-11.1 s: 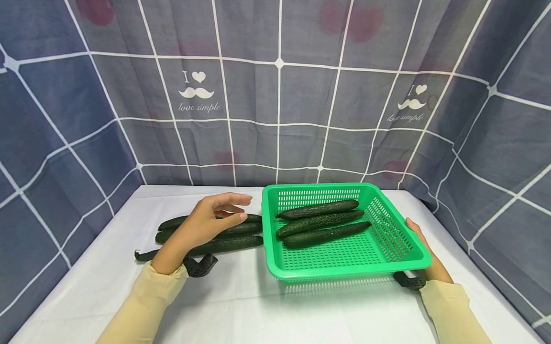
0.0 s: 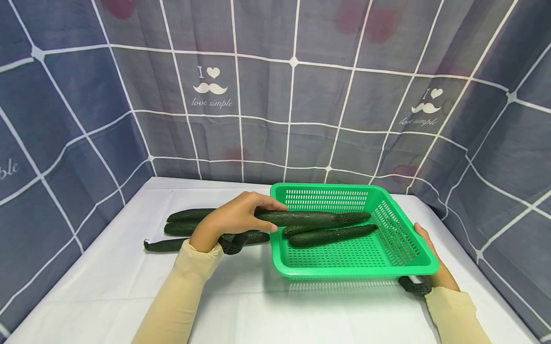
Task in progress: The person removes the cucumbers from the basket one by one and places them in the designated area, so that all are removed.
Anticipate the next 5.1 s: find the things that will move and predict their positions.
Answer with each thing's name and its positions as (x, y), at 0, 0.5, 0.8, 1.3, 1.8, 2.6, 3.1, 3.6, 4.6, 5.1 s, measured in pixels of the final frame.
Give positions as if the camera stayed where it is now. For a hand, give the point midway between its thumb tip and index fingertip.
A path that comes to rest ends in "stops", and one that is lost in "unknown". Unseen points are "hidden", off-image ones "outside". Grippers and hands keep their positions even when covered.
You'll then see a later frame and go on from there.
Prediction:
dark green cucumber: (283, 219) (264, 224) (252, 225) (229, 229) (214, 230) (211, 239) (211, 246) (210, 249) stops
left hand: (280, 221) (265, 227) (253, 230) (228, 233) (212, 235) (212, 245) (214, 253) (212, 258) (211, 253) (219, 238)

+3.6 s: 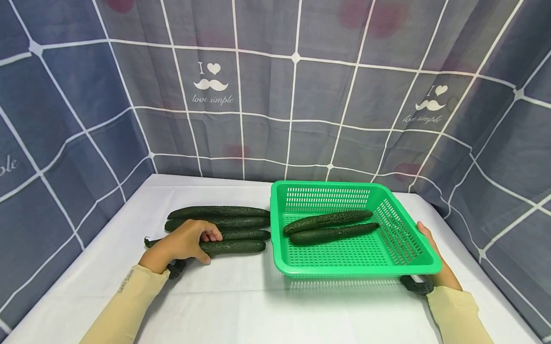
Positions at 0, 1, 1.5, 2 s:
left hand: (213, 256) (212, 251) (220, 236) (227, 229)

